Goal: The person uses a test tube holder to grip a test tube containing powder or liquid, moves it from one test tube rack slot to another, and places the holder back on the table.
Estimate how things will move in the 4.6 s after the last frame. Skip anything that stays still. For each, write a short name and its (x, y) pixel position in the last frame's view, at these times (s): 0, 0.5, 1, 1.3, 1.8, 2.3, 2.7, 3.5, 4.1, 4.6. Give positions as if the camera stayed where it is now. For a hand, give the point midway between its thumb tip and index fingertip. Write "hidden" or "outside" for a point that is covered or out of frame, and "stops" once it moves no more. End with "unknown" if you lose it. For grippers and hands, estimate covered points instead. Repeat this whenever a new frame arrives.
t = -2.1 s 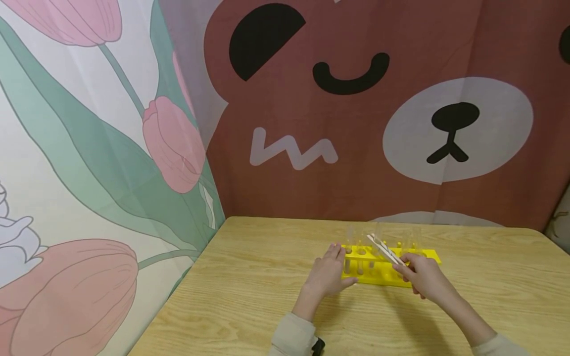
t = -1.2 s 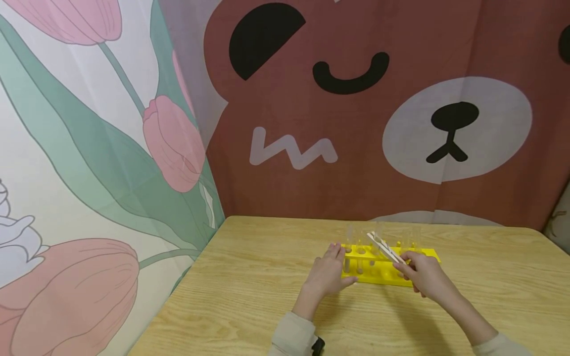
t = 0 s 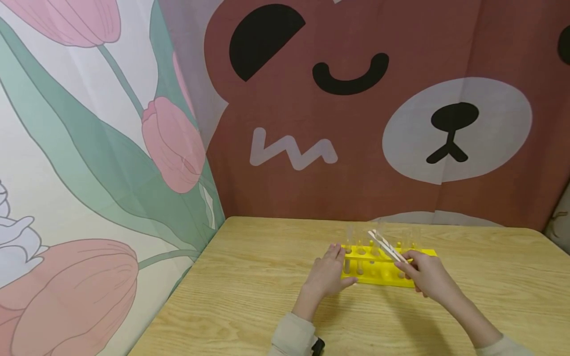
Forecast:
wooden test tube holder: (391, 250) (392, 250) (393, 250) (395, 249) (396, 248) (397, 247) (398, 248) (399, 247) (402, 244) (405, 244)
clear glass test tube: (377, 239) (377, 239) (379, 238) (381, 237) (383, 236) (385, 234) (385, 235) (386, 234) (389, 232) (390, 232)
right hand: (398, 266) (399, 265) (400, 265) (402, 265) (403, 264) (405, 264) (406, 263) (407, 262) (410, 261) (412, 260)

